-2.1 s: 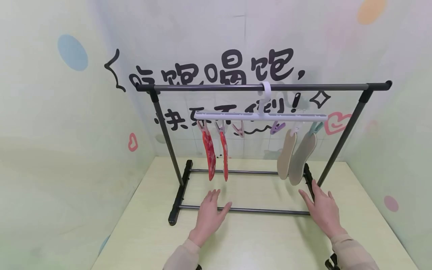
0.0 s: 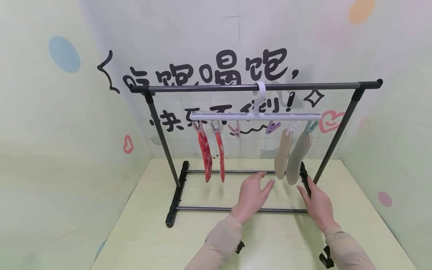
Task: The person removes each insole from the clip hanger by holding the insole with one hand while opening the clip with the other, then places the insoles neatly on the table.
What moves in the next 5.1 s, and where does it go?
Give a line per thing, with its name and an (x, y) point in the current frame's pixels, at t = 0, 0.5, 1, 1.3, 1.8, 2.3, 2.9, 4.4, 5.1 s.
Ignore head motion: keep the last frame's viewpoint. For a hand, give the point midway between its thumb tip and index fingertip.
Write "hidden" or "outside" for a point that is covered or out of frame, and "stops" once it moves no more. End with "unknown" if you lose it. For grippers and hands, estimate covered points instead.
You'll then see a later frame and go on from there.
left hand: (264, 176) (278, 173) (290, 166) (298, 159) (302, 151) (303, 144) (304, 130) (309, 125) (307, 128)
right hand: (298, 181) (298, 179) (300, 180) (299, 179) (299, 179) (296, 175) (293, 174) (289, 172) (289, 173)

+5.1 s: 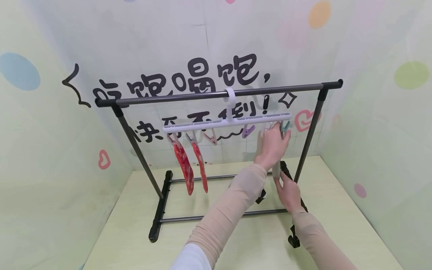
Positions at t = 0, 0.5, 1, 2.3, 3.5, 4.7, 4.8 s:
blue and beige insole: (277, 165) (278, 167) (276, 170) (278, 172) (285, 176) (289, 178) (291, 179)
left hand: (281, 130) (281, 132) (280, 131) (280, 137) (282, 133) (268, 140) (266, 140)
right hand: (270, 175) (274, 179) (273, 183) (274, 186) (289, 191) (300, 194) (303, 196)

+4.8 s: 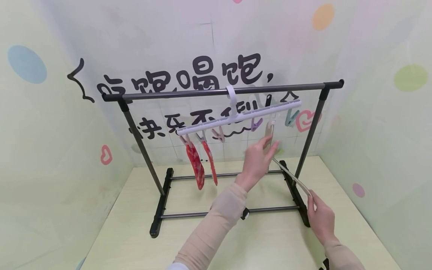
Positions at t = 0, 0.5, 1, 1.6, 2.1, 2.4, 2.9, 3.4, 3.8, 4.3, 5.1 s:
blue and beige insole: (292, 177) (302, 187) (309, 193) (321, 198) (326, 202) (327, 208) (324, 209) (326, 214) stops
left hand: (269, 139) (263, 142) (259, 150) (259, 160) (257, 165) (255, 167) (252, 169) (249, 171) (248, 171) (247, 171) (247, 164)
right hand: (303, 194) (315, 203) (324, 210) (336, 215) (341, 220) (340, 223) (330, 228) (326, 230) (324, 227) (320, 223) (301, 206)

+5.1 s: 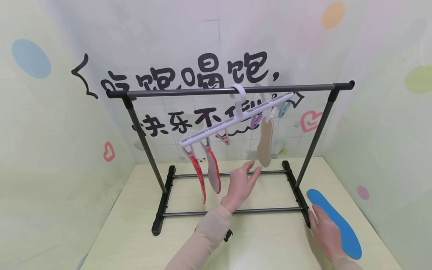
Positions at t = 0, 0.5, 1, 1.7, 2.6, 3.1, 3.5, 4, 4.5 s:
left hand: (252, 164) (252, 159) (252, 151) (250, 148) (253, 140) (253, 135) (253, 132) stops
right hand: (305, 208) (294, 196) (282, 183) (269, 169) (264, 159) (259, 155) (258, 151) (258, 155) (260, 156)

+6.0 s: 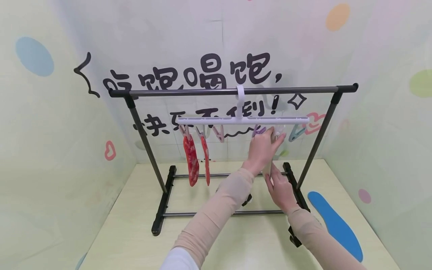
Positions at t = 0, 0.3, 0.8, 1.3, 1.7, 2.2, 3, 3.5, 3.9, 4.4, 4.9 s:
blue and beige insole: (270, 161) (269, 164) (268, 168) (269, 169) (271, 169) (277, 176) (281, 177) (285, 175) (291, 181) (305, 190) (328, 202)
lavender clip hanger: (240, 120) (240, 121) (240, 120) (239, 120) (239, 120) (240, 120) (251, 120) stops
left hand: (274, 134) (276, 134) (277, 133) (274, 133) (274, 133) (276, 130) (273, 141) (262, 151) (254, 156) (246, 165) (243, 168)
right hand: (261, 170) (261, 171) (260, 173) (262, 173) (267, 177) (273, 187) (278, 190) (285, 191) (291, 194) (307, 202) (331, 215)

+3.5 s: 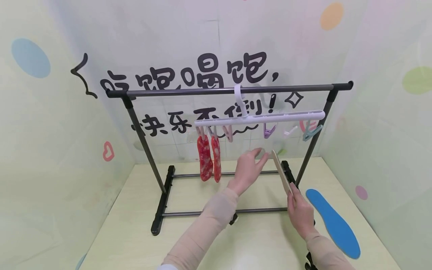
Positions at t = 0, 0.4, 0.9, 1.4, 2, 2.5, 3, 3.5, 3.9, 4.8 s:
blue and beige insole: (282, 174) (288, 179) (302, 189) (325, 200) (332, 208) (329, 210) (329, 210) (329, 211) (330, 213) (335, 218)
left hand: (259, 150) (251, 155) (243, 164) (241, 167) (241, 169) (238, 171) (237, 173) (236, 174) (236, 175) (231, 175)
right hand: (283, 189) (289, 192) (304, 200) (328, 212) (336, 217) (332, 217) (330, 217) (326, 221) (323, 220) (304, 201)

